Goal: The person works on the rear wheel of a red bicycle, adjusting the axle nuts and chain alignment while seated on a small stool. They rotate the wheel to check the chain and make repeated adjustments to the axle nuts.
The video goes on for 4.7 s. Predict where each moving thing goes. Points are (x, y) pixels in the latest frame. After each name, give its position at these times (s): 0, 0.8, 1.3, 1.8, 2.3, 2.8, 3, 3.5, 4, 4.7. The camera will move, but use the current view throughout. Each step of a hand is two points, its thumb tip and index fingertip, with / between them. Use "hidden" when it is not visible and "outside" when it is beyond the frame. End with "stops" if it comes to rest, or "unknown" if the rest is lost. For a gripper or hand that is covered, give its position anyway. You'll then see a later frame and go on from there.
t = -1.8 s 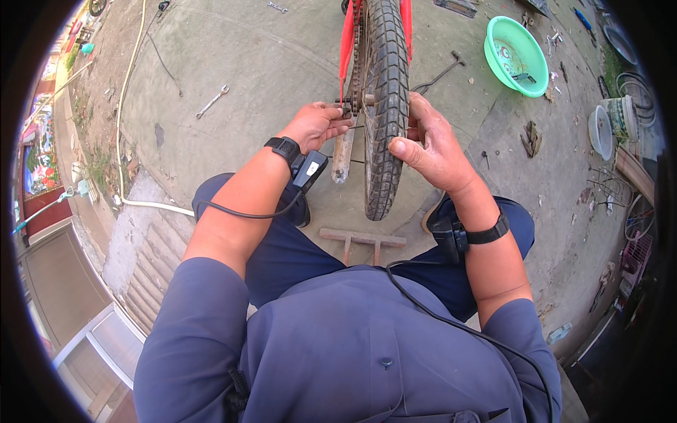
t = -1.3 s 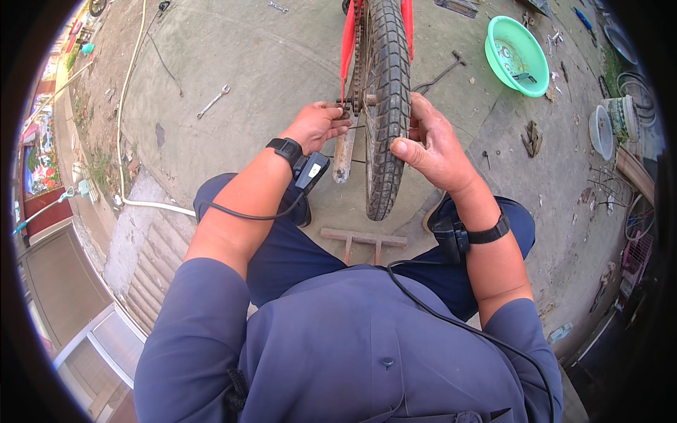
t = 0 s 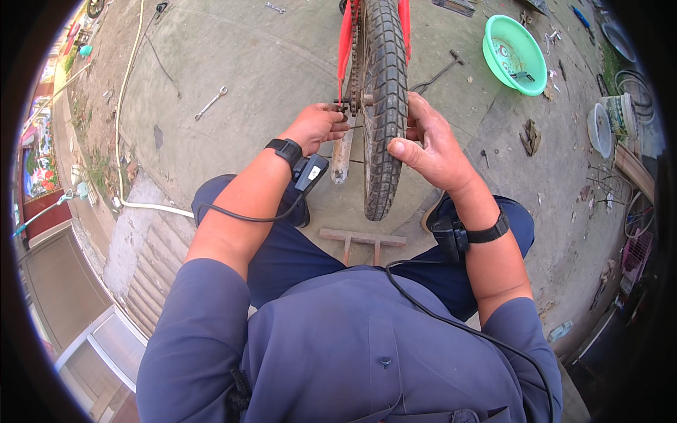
bicycle rear wheel with black tire: (381, 102) (381, 104) (376, 102) (381, 99) (384, 109) (371, 109) (368, 105) (363, 97) (345, 93) (329, 88)
small metal axle nut: hidden hidden hidden hidden hidden (453, 182) (453, 182) (424, 180) (412, 180) hidden
left hand: (341, 115)/(343, 112) (322, 89)/(315, 82) (315, 69)/(315, 61) (356, 97)/(356, 87) (338, 87)/(340, 77) (332, 75)/(333, 68) (326, 68)/(330, 62) (309, 66)/(316, 61) (285, 54)/(287, 52) (294, 49)/(292, 51)
right hand: (386, 145)/(389, 102) (398, 145)/(393, 100) (420, 139)/(405, 95) (446, 122)/(435, 92) (487, 103)/(459, 76) (520, 120)/(503, 93) (516, 120)/(506, 104) (432, 149)/(434, 153) (412, 176)/(415, 177) (409, 171)/(418, 168)

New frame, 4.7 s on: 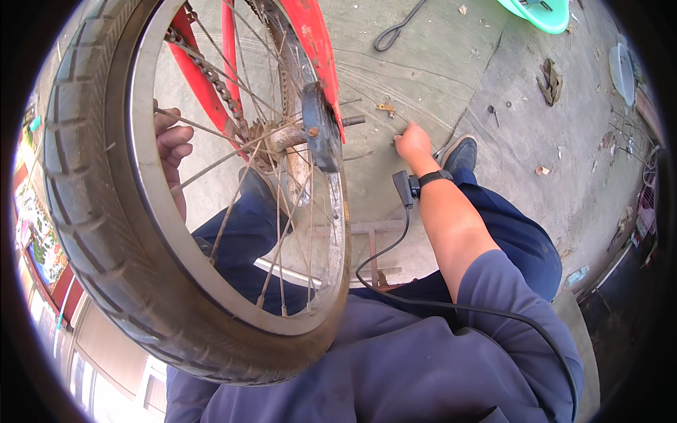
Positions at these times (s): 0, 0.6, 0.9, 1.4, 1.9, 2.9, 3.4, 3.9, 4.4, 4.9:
bicycle rear wheel with black tire: (217, 159) (245, 185) (266, 263) (271, 289) (273, 295) (270, 305) (272, 306) (274, 296) (278, 301) (275, 293)
small metal axle nut: hidden hidden hidden (502, 143) (437, 102) (421, 91) (374, 87) (352, 90) (354, 94) (359, 101)
left hand: (144, 127)/(157, 106) (122, 202)/(158, 152) (136, 269)/(190, 185) (197, 304)/(256, 220) (195, 303)/(257, 243) (184, 300)/(278, 277) (188, 301)/(275, 275) (185, 281)/(275, 268) (232, 320)/(293, 278) (240, 319)/(275, 268)
right hand: (397, 138)/(408, 130) (400, 76)/(407, 77) (470, 60)/(476, 59) (516, 146)/(523, 137) (441, 122)/(437, 95) (428, 105)/(420, 91) (376, 104)/(374, 87) (355, 110)/(358, 94) (354, 110)/(358, 96) (362, 105)/(359, 96)

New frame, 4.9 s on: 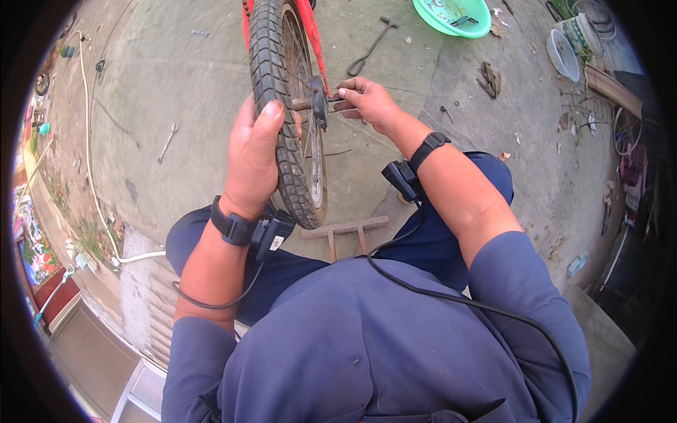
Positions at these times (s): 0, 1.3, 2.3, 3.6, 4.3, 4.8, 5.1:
bicycle rear wheel with black tire: (290, 106) (282, 110) (280, 110) (284, 97) (281, 95) stops
left hand: (270, 101)/(290, 105) (262, 103)/(289, 114) (265, 98)/(290, 111) (311, 79)/(312, 76) (321, 68)/(319, 64) (245, 58)/(255, 53) (247, 97)/(248, 94)
right hand: (339, 91)/(337, 90) (333, 100)/(332, 98) (327, 101)/(327, 103) (356, 113)/(362, 92) (316, 149)/(326, 109) (305, 132)/(306, 112) (298, 123)/(299, 101)

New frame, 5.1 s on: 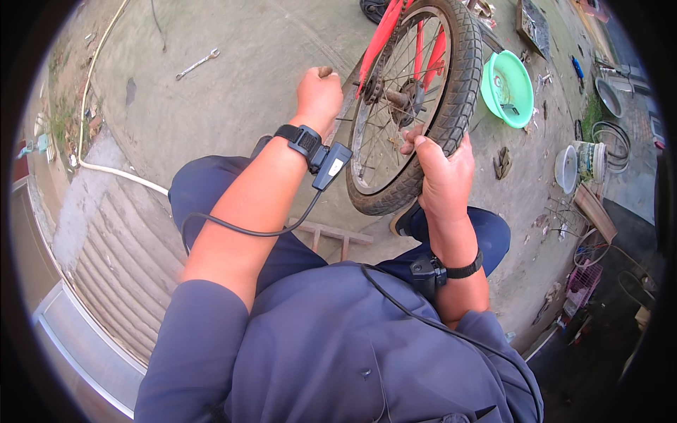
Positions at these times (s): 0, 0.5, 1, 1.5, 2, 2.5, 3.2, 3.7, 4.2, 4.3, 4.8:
left hand: (337, 71)/(332, 68) (359, 106)/(360, 83) (360, 99)/(357, 88) (359, 100)/(361, 96) (361, 102)/(360, 103) (360, 96)/(360, 101) (360, 99)/(359, 100) (357, 100)/(360, 98) stops
right hand: (421, 138)/(425, 119) (414, 135)/(422, 115) (413, 136)/(422, 120) (412, 139)/(417, 121) (404, 149)/(410, 131) (405, 147)/(414, 131) (406, 154)/(413, 133) (407, 153)/(414, 132) (406, 154)/(412, 134) (406, 153)/(413, 137) (411, 153)/(416, 131)

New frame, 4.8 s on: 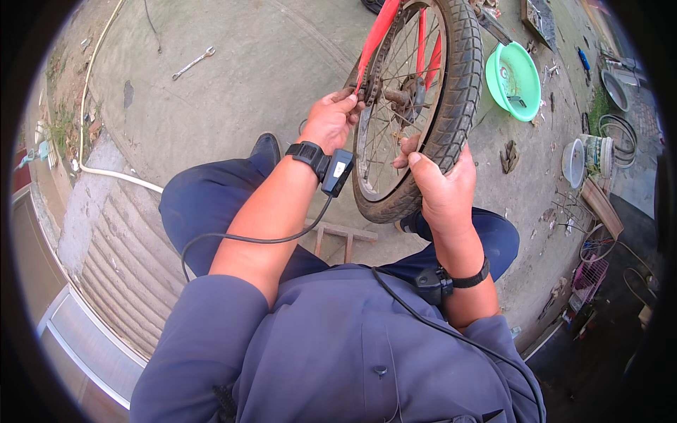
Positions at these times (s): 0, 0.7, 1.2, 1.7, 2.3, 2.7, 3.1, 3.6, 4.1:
bicycle rear wheel with black tire: (414, 102) (414, 99) (415, 99) (421, 101) (431, 83) (429, 84) (432, 87) (429, 88) (421, 105)
small metal axle nut: (355, 93) (355, 92) (355, 92) (358, 88) hidden hidden hidden hidden (388, 87)
left hand: (355, 94)/(359, 90) (356, 96)/(359, 93) (356, 96)/(358, 92) (351, 96)/(353, 93) (358, 94)/(376, 95) (360, 92)/(376, 94) (356, 90)/(369, 91) (366, 92)/(374, 90) (322, 36)/(322, 33)
right hand: (414, 155)/(419, 131) (430, 134)/(431, 112) (429, 135)/(430, 115) (416, 134)/(425, 113) (398, 140)/(424, 92) (396, 136)/(425, 87) (396, 134)/(424, 86) (393, 134)/(417, 85) (397, 135)/(416, 96)

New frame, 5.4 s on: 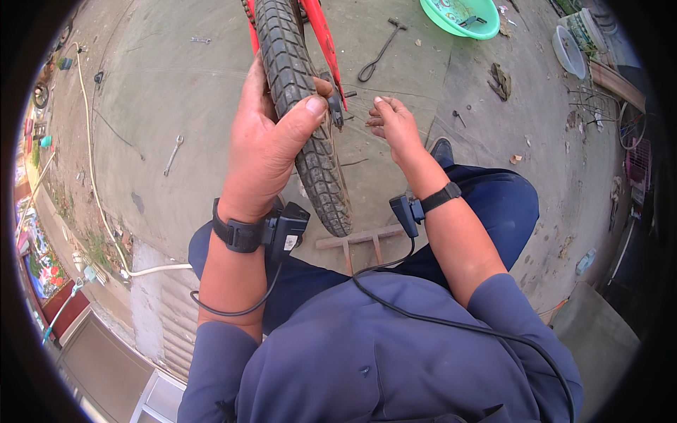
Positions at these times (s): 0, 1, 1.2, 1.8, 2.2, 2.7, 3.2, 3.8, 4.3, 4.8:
bicycle rear wheel with black tire: (304, 108) (309, 96) (308, 95) (305, 98) (304, 103) (306, 101) (302, 108) (299, 110) (285, 117) (287, 118)
left hand: (322, 100)/(294, 50) (320, 112)/(296, 65) (317, 112)/(291, 64) (322, 124)/(287, 67) (323, 125)/(290, 68) (322, 124)/(291, 67) (323, 131)/(293, 74) (347, 140)/(295, 67) (363, 135)/(299, 61) (367, 149)/(304, 72)
right hand: (377, 96)/(371, 99) (337, 64)/(327, 75) (335, 63)/(325, 74) (321, 74)/(325, 61) (312, 81)/(332, 53) (316, 79)/(339, 49) (315, 79)/(331, 61) (333, 64)/(340, 67) (353, 68)/(362, 72) (352, 72)/(373, 66)

